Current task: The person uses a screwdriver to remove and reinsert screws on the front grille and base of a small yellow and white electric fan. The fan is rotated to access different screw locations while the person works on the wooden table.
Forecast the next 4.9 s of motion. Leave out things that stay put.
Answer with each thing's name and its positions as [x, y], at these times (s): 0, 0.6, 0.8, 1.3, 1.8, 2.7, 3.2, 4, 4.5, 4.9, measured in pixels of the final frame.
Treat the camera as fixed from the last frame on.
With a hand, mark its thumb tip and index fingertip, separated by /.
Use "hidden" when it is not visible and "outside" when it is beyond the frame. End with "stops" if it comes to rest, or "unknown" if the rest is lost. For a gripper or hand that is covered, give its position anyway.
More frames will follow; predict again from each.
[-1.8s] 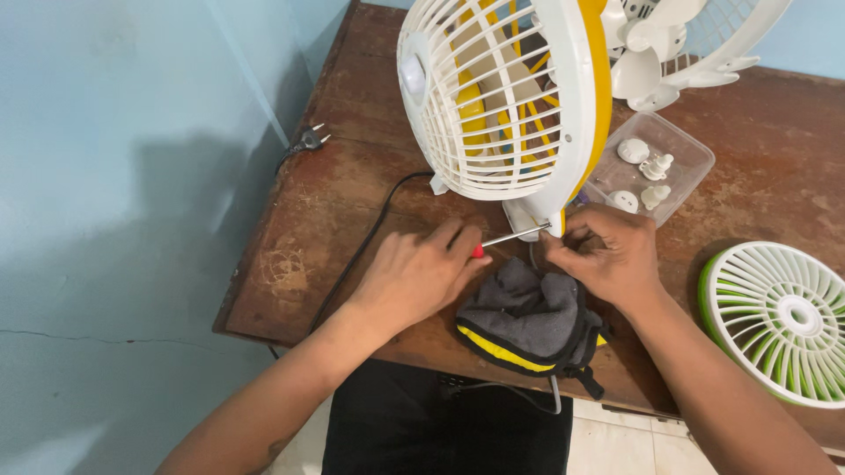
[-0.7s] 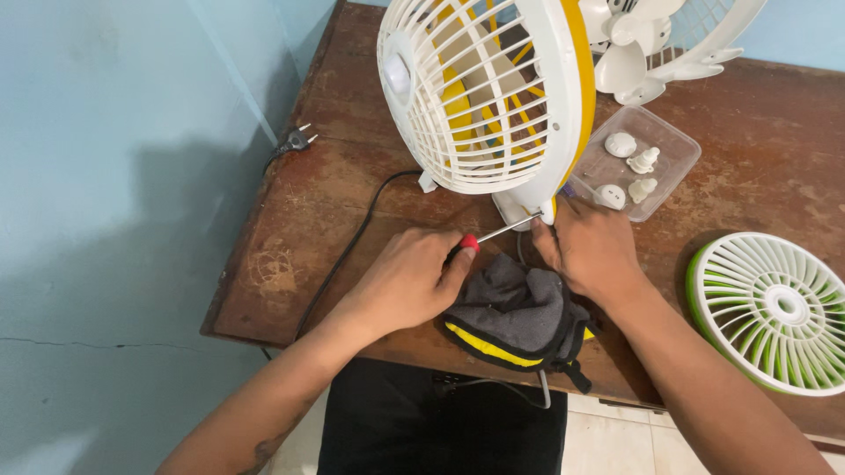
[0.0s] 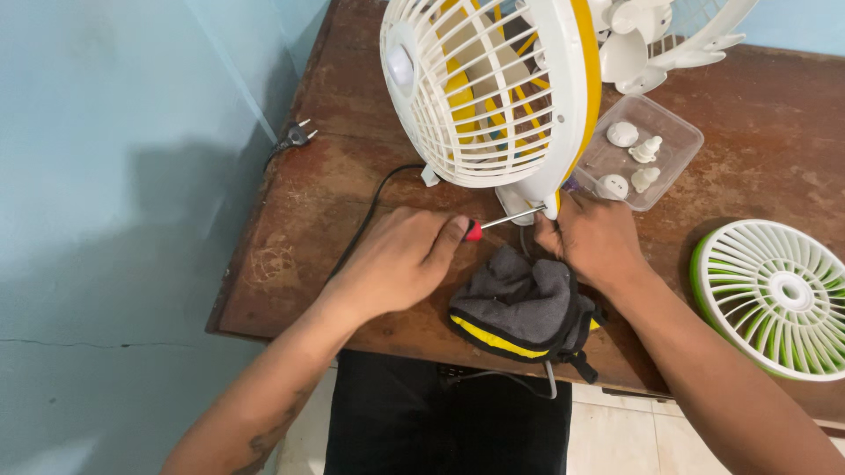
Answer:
left hand: [466, 220]/[451, 248] [480, 250]/[477, 220] [475, 251]/[469, 224] [479, 250]/[468, 233] [488, 238]/[469, 249] [487, 250]/[476, 257] [461, 255]/[471, 231] [467, 248]/[479, 222] [459, 265]/[478, 220] [470, 240]/[478, 261]

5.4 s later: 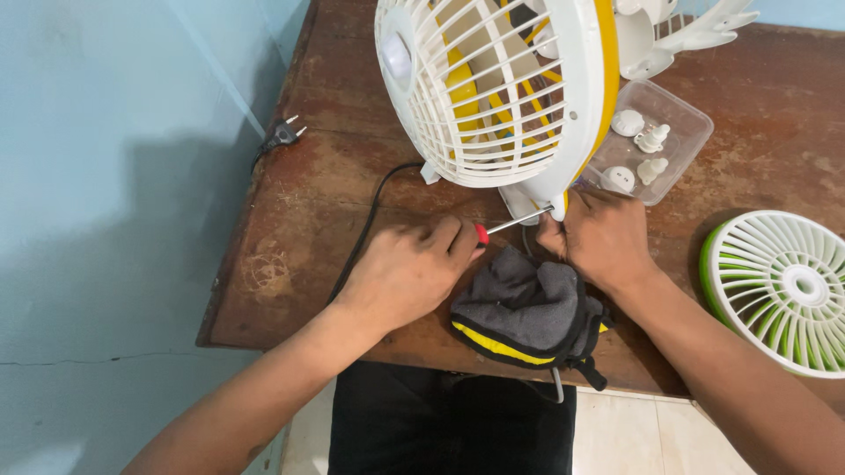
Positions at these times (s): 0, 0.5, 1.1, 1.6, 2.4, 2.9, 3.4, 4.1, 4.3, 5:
yellow and white electric fan: [499, 82] [498, 75] [492, 68] [495, 69] [501, 62] [495, 68] [497, 70] [507, 67] [504, 65] [494, 71]
red and black screwdriver: [481, 234] [474, 230] [479, 231] [481, 223] [487, 231] [488, 230] [489, 235] [492, 230] [491, 232] [501, 215]
left hand: [481, 253]/[463, 237] [481, 242]/[466, 241] [474, 236]/[452, 261] [483, 231]/[469, 243] [502, 253]/[480, 240] [492, 240]/[487, 205] [494, 231]/[479, 261] [498, 245]/[473, 234] [501, 252]/[476, 225] [497, 230]/[485, 243]
right hand: [544, 213]/[564, 208] [544, 214]/[561, 205] [543, 208]/[565, 203] [547, 205]/[567, 197] [548, 203]/[566, 195] [549, 205]/[564, 191] [550, 207]/[565, 200] [551, 210]/[574, 208] [556, 215]/[562, 213] [556, 195]/[573, 193]

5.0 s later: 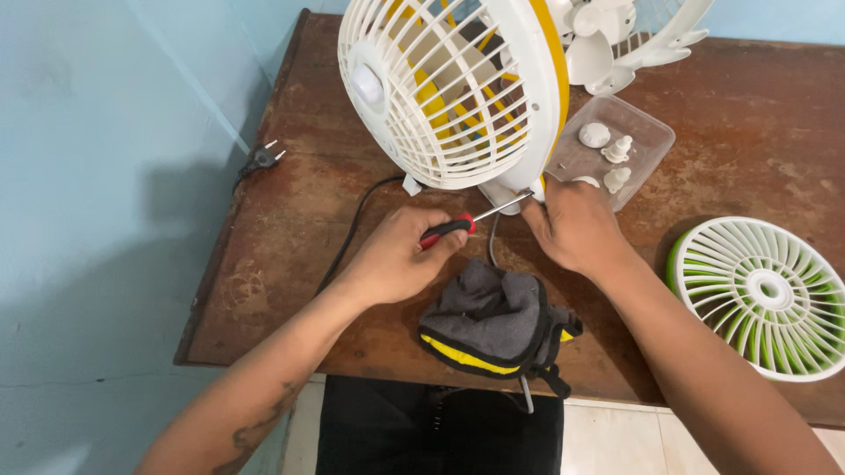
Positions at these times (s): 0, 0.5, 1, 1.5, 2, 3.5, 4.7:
red and black screwdriver: [466, 223] [470, 228] [466, 232] [471, 236] [458, 242] [454, 239] [450, 248]
left hand: [463, 237]/[454, 250] [454, 242]/[453, 225] [467, 242]/[457, 255] [449, 249]/[453, 217] [455, 249]/[464, 269] [457, 251]/[446, 244] [458, 263]/[442, 251]
right hand: [524, 202]/[541, 199] [523, 206]/[539, 201] [522, 207]/[539, 205] [522, 211]/[542, 205] [515, 219]/[539, 213] [515, 221]/[543, 211] [517, 233]/[532, 207]

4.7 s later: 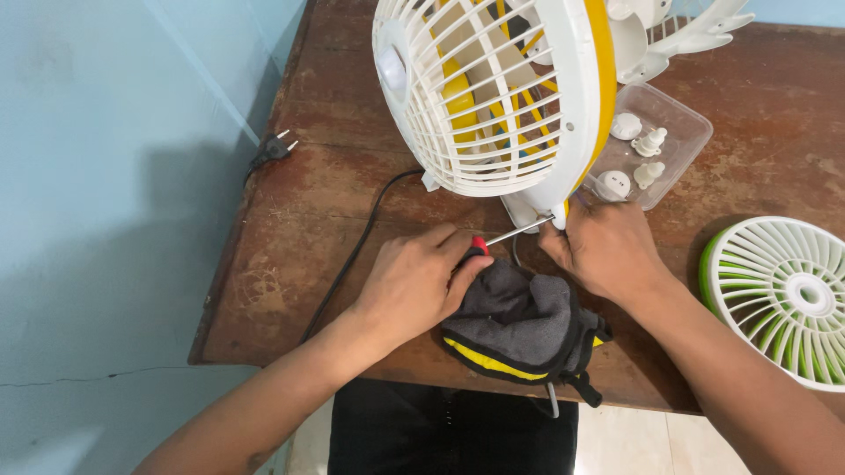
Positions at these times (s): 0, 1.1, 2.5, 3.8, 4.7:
yellow and white electric fan: [498, 90] [499, 96] [477, 119] [455, 113] [455, 113]
red and black screwdriver: [478, 247] [475, 255] [405, 157] [400, 217] [407, 196]
left hand: [487, 262]/[469, 250] [493, 266]/[465, 257] [406, 177]/[404, 142] [423, 222]/[397, 206] [412, 220]/[384, 192]
right hand: [544, 230]/[560, 203] [543, 231]/[566, 211] [522, 209]/[521, 251] [562, 156]/[559, 152] [468, 244]/[467, 232]

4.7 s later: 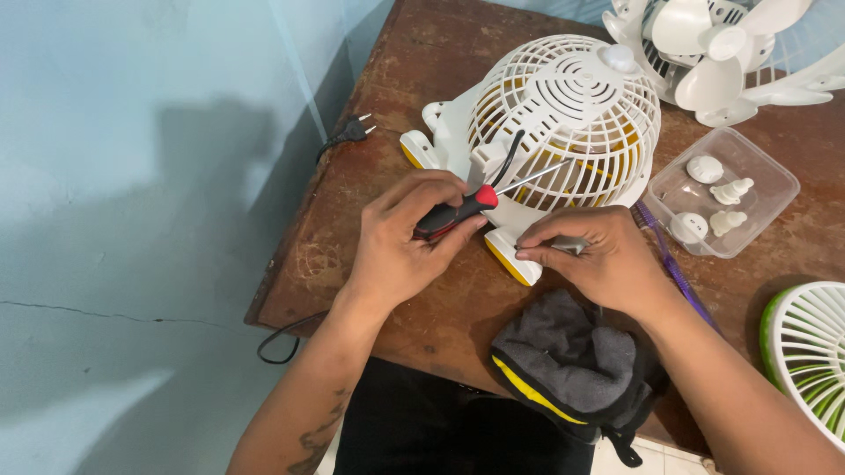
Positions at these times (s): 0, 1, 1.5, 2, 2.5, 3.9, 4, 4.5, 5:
red and black screwdriver: [481, 199] [602, 176] [566, 188] [560, 174] [556, 187] [570, 191] [570, 197] [547, 194] [540, 222]
left hand: [481, 223]/[460, 192] [535, 194]/[531, 142] [575, 187]/[608, 137] [591, 208]/[569, 147] [570, 188]/[592, 134] [568, 211]/[609, 144] [565, 211]/[609, 143] [549, 284]/[490, 215] [532, 281]/[489, 224]
right hand: [526, 256]/[527, 244] [579, 197]/[595, 167] [556, 216]/[567, 185] [525, 235]/[545, 211] [532, 234]/[535, 205] [552, 232]/[552, 211] [545, 232]/[554, 210] [534, 222]/[527, 167] [512, 228]/[531, 202]

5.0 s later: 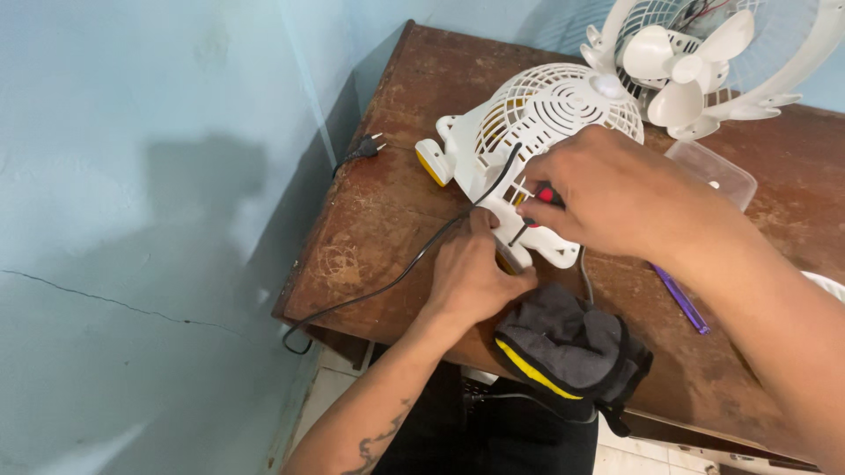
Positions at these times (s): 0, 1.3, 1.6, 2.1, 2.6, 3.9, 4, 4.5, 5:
yellow and white electric fan: [541, 148] [599, 98] [591, 103] [534, 106] [529, 118] [515, 136] [520, 145] [542, 145] [533, 151]
red and black screwdriver: [539, 208] [624, 193] [645, 188] [495, 325] [483, 329] [733, 190] [713, 197] [574, 284] [554, 280]
left hand: [532, 269]/[492, 220] [543, 121]/[535, 74] [527, 115]/[514, 73] [411, 121]/[405, 83] [380, 117]/[383, 86] [405, 182]/[394, 148] [411, 192]/[399, 147] [442, 232]/[418, 169] [455, 262]/[427, 187]
right hand: [516, 214]/[531, 193] [639, 216]/[654, 188] [657, 211]/[669, 178] [493, 309]/[519, 298] [511, 317]/[500, 296] [712, 204]/[735, 203] [698, 218]/[716, 211] [597, 312]/[609, 282] [571, 298]/[588, 269]

